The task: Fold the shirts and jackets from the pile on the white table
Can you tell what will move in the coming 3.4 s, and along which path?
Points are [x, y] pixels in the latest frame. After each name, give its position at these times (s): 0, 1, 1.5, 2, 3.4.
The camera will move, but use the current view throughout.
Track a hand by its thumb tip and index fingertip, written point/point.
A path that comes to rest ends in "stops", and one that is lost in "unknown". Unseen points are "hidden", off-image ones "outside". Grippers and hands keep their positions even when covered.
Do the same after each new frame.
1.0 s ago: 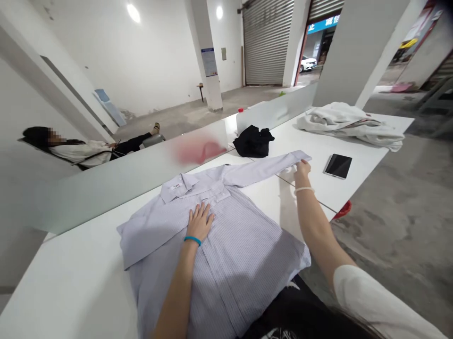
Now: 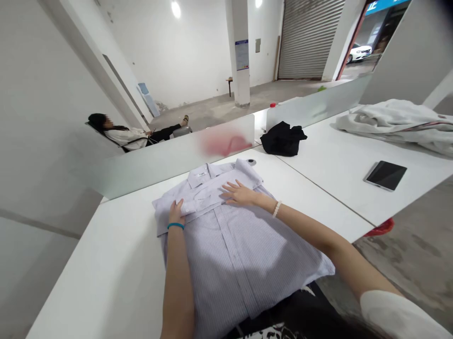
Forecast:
lavender striped shirt: [225, 235] [226, 238] [224, 230] [223, 231] [225, 226]
right hand: [226, 204]/[221, 196] [239, 166]/[233, 164] [239, 161]/[241, 159] [258, 178]/[258, 182] [234, 182]/[236, 174]

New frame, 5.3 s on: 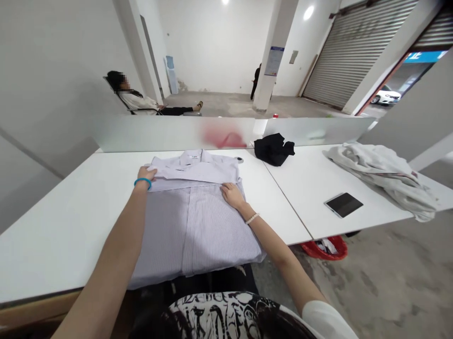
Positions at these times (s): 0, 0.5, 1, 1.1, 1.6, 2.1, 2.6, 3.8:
lavender striped shirt: [193, 209] [190, 208] [193, 209] [193, 209] [195, 228] [192, 211] [195, 183] [194, 207]
left hand: [165, 169]/[160, 165] [157, 187]/[153, 182] [120, 295]/[115, 285] [135, 276]/[129, 269] [124, 321]/[121, 328] [91, 220]/[99, 210] [172, 190]/[166, 184] [186, 228]/[183, 214]
right hand: [224, 191]/[220, 187] [228, 188]/[228, 181] [266, 260]/[263, 254] [256, 259]/[255, 252] [268, 282]/[277, 310] [264, 193]/[259, 199] [218, 183]/[221, 176] [197, 223]/[195, 211]

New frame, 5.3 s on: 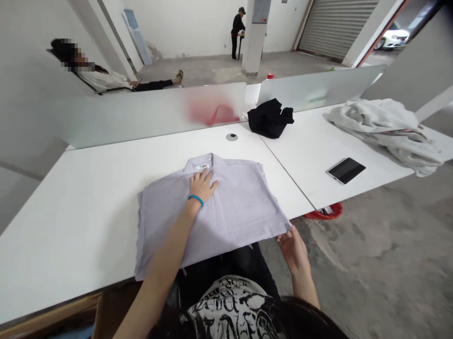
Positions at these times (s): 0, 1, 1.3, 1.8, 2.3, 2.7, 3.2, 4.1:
lavender striped shirt: [209, 209] [199, 208] [183, 209] [172, 218] [172, 220] [170, 223] [169, 225] [173, 226]
left hand: [217, 181]/[212, 172] [179, 195]/[183, 186] [111, 239]/[132, 224] [133, 237]/[125, 224] [189, 208]/[191, 195] [201, 169]/[196, 160] [203, 166]/[195, 161] [161, 195]/[151, 189]
right hand: [288, 225]/[284, 225] [255, 185]/[253, 177] [162, 221]/[160, 210] [165, 272]/[167, 254] [185, 260]/[182, 235] [185, 261]/[182, 235] [185, 260]/[182, 234] [209, 252]/[203, 254]

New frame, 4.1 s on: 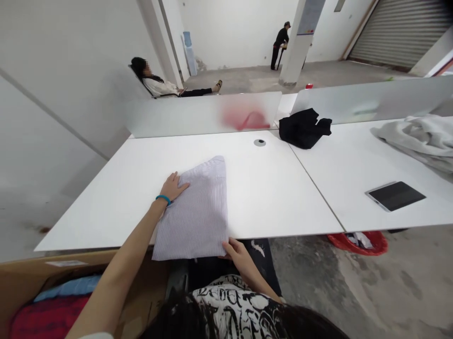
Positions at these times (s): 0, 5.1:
black jacket with gold buttons: [304, 128] [217, 184]
left hand: [188, 184]/[181, 178] [192, 182]/[197, 179]
right hand: [222, 241]/[216, 243] [250, 144]/[250, 138]

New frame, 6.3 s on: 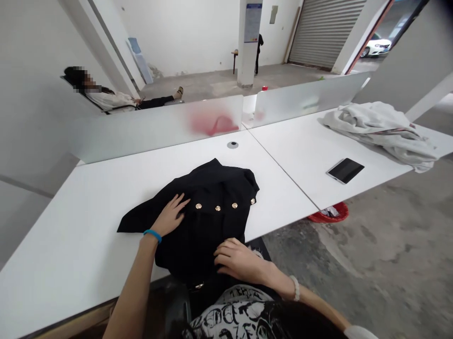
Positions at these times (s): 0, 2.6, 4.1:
left hand: [183, 213]/[189, 202] [150, 281]/[151, 274] [181, 254]/[184, 242]
right hand: [217, 275]/[213, 266] [277, 226]/[280, 231] [262, 211]/[262, 210]

